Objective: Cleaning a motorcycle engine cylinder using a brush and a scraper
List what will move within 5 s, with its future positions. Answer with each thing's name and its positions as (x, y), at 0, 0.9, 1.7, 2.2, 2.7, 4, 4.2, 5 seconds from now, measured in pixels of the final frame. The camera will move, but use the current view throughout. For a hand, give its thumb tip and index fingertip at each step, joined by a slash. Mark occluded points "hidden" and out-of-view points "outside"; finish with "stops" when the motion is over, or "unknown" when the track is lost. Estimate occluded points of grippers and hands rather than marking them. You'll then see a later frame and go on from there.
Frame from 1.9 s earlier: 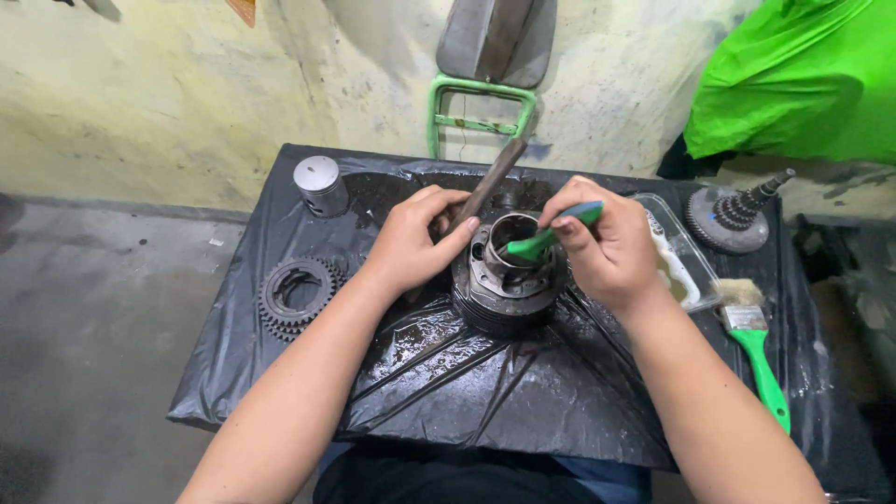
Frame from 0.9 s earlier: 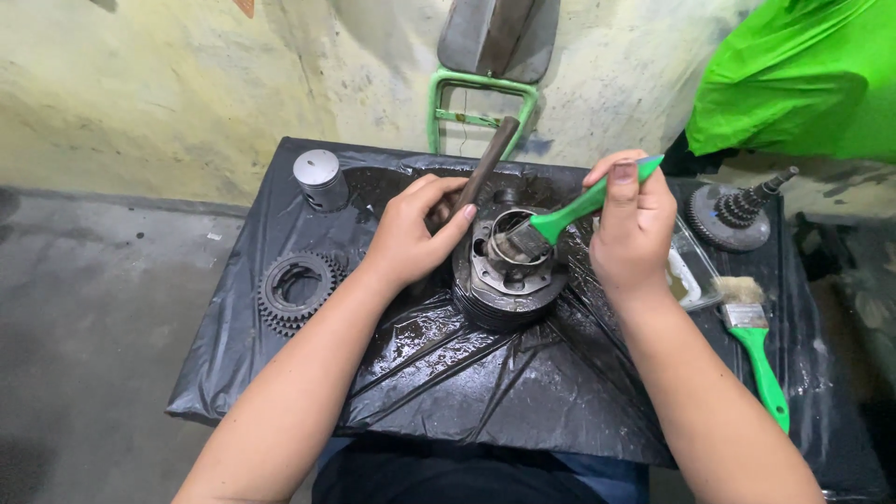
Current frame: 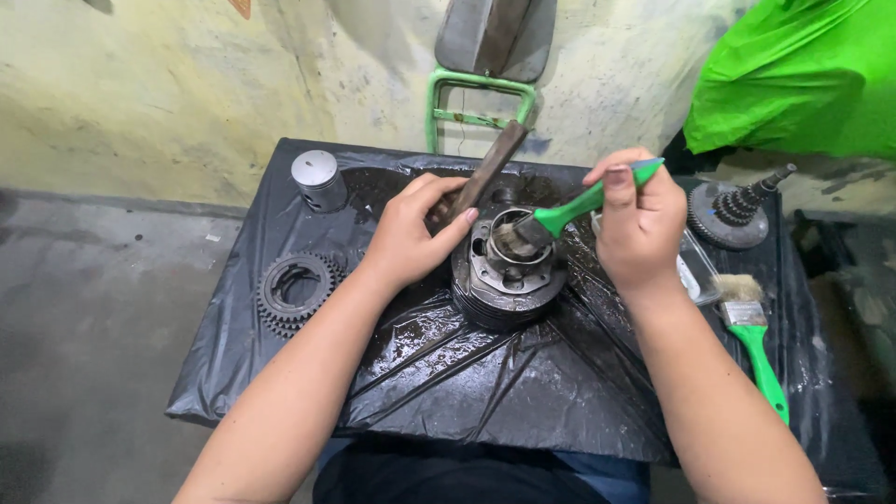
small green-handled paintbrush: (571, 210) (566, 214) (665, 172) (661, 203) (661, 207) (685, 197) stops
wooden wire brush: (473, 189) (477, 195) (477, 194) (479, 195) (476, 192) (430, 174) (439, 164) (420, 173)
left hand: (471, 212)/(467, 181) (477, 217)/(472, 184) (476, 220)/(473, 191) (475, 221)/(473, 193) (471, 217)/(469, 190) (438, 205)/(449, 156) (446, 195)/(454, 155) (443, 200)/(440, 168)
right hand: (625, 163)/(588, 183) (613, 176)/(585, 193) (769, 137)/(720, 146) (682, 159)/(693, 164) (670, 166)/(701, 162) (626, 144)/(602, 143) (626, 144)/(597, 143) (494, 242)/(501, 190)

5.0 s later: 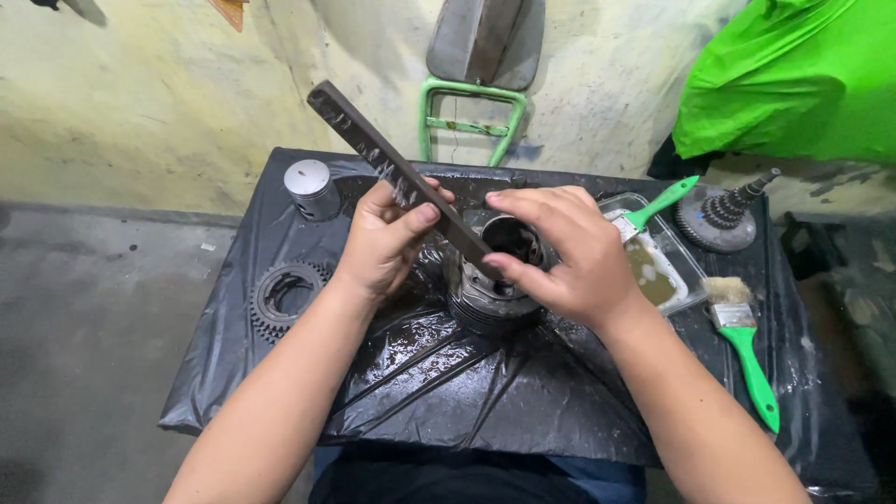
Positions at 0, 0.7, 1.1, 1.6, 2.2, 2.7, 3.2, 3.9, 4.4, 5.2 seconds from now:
wooden wire brush: (412, 186) (502, 190) (500, 201) (505, 208) (522, 207) (513, 214) (504, 214) (527, 212) (531, 210) (519, 212)
left hand: (435, 211)/(432, 180) (424, 194)/(437, 170) (440, 197)/(452, 186) (447, 206)/(452, 213) (459, 213)/(460, 222) (448, 204)/(449, 225) (441, 199)/(438, 221) (462, 215)/(464, 222) (463, 219)/(466, 224) (460, 226)/(469, 219)
right hand: (485, 253)/(491, 202) (575, 203)/(575, 185) (570, 202)/(560, 193) (547, 208)/(550, 195) (560, 203)/(559, 193) (552, 203)/(553, 199) (545, 205)/(546, 200) (567, 196)/(568, 198) (573, 197)/(576, 197) (546, 204)/(546, 200)

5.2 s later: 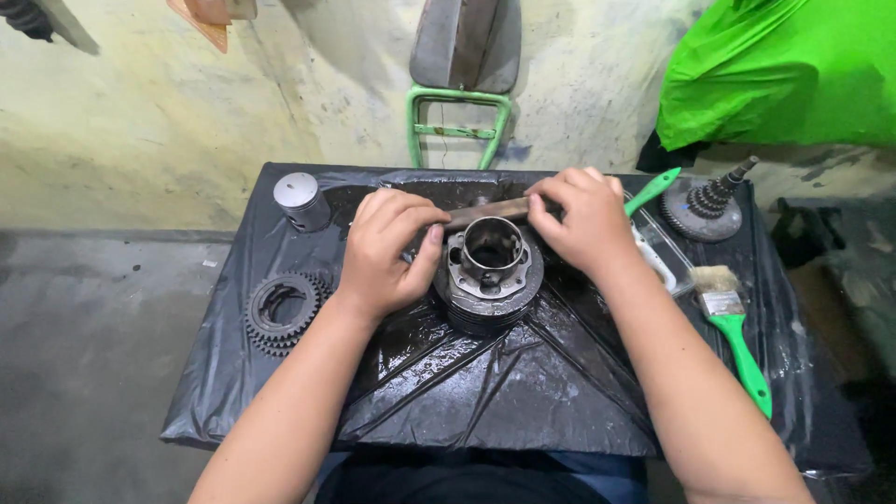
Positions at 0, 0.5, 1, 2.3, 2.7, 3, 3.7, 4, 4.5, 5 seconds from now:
wooden wire brush: (501, 210) (512, 207) (537, 201) (513, 206) (547, 198) (518, 205) (540, 205) (515, 213) (524, 210) (537, 204)
left hand: (440, 226)/(449, 218) (419, 210)/(435, 206) (424, 215)/(439, 209) (399, 194)/(417, 188) (422, 153)/(426, 144) (511, 242)/(505, 215) (505, 288)/(509, 223) (502, 283)/(505, 226) (505, 282)/(510, 218) (506, 276)/(506, 216)
right hand: (530, 200)/(530, 197) (546, 197)/(547, 197) (567, 190)/(571, 190) (544, 198)/(544, 197) (583, 188)/(584, 188) (524, 204)/(522, 201) (558, 195)/(561, 195) (523, 210)/(525, 208) (541, 203)/(542, 202) (552, 196)/(556, 196)

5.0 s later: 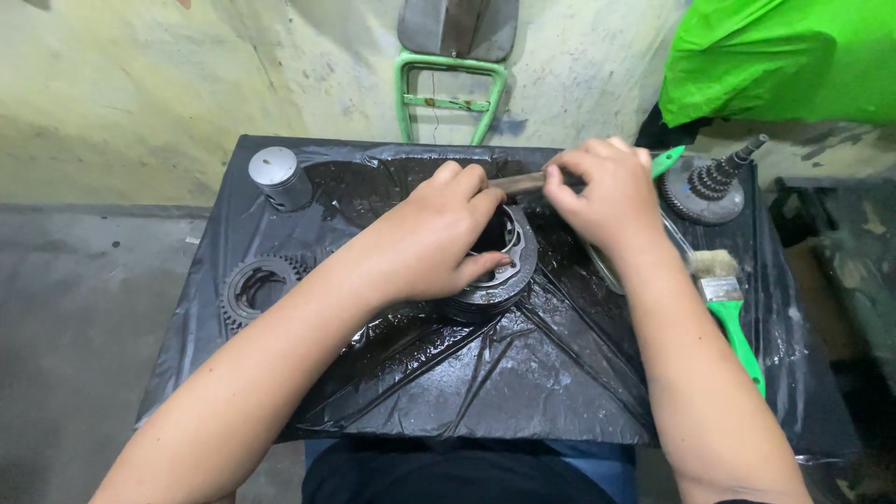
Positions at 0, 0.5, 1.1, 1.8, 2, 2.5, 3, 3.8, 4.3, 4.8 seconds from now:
wooden wire brush: (532, 182) (559, 179) (574, 165) (609, 146) (606, 148) (607, 152) (624, 136) (665, 151) (536, 254) (506, 270)
left hand: (499, 260)/(499, 196) (473, 268)/(509, 206) (466, 264)/(518, 206) (502, 269)/(507, 215) (511, 271)/(509, 219) (514, 244)/(507, 227) (487, 266)/(511, 208) (544, 251)/(494, 208) (506, 222)/(503, 188) (418, 193)/(427, 182)
right hand: (549, 174)/(552, 173) (577, 167)/(579, 168) (620, 148)/(614, 157) (644, 131)/(636, 142) (643, 133)/(635, 144) (642, 137)/(635, 145) (660, 123)/(640, 142) (688, 134)/(670, 155) (565, 218)/(578, 221) (534, 233)/(549, 231)

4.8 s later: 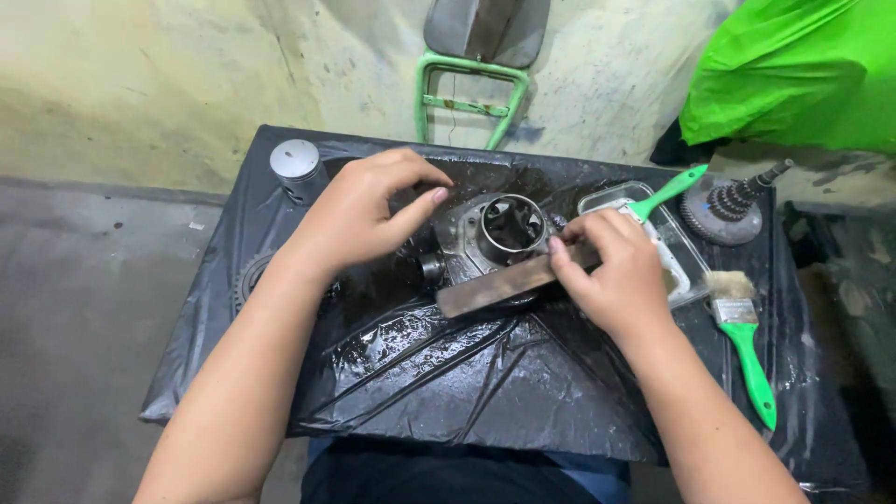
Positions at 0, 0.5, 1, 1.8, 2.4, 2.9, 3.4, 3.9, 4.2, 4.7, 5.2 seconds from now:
wooden wire brush: (521, 277) (555, 267) (595, 265) (585, 264) (577, 252) (581, 254) (590, 251) (599, 250) (526, 276) (526, 278) (547, 266)
left hand: (442, 195)/(451, 184) (485, 245)/(493, 199) (525, 266)/(521, 215) (524, 212)/(520, 198) (507, 258)/(516, 184) (512, 268)/(509, 190) (539, 266)/(508, 200) (500, 250)/(496, 177) (452, 223)/(461, 199) (463, 218)/(470, 207) (454, 220)/(465, 205)
right hand: (552, 241)/(567, 241) (589, 231)/(614, 239) (621, 228)/(637, 234) (612, 226)/(628, 235) (606, 223)/(624, 225) (612, 223)/(627, 225) (612, 218)/(632, 223) (625, 215)/(645, 216) (561, 238)/(584, 239) (551, 244)/(574, 244) (574, 234)/(598, 235)

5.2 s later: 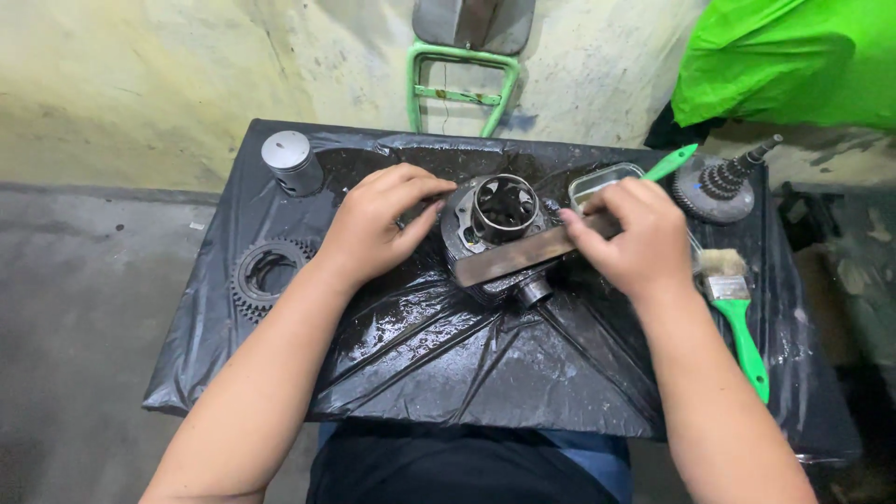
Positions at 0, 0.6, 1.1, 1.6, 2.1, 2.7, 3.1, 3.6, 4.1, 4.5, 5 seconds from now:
wooden wire brush: (538, 248) (524, 253) (583, 231) (593, 228) (562, 238) (553, 243) (527, 255) (572, 232) (582, 230) (520, 254) (536, 247)
left hand: (443, 202)/(453, 187) (446, 206)/(455, 166) (442, 211)/(452, 171) (444, 206)/(454, 173) (444, 207)/(455, 175) (444, 205)/(454, 178) (443, 207)/(453, 182) (444, 208)/(454, 189) (443, 209)/(454, 198) stops
right hand: (563, 215)/(587, 215) (550, 222)/(577, 219) (615, 193)/(631, 203) (623, 192)/(640, 193) (591, 202)/(609, 200) (578, 203)/(594, 204) (552, 213)/(567, 215) (599, 196)/(616, 200) (609, 192)/(627, 196) (551, 221)/(586, 226) (572, 221)/(614, 224)

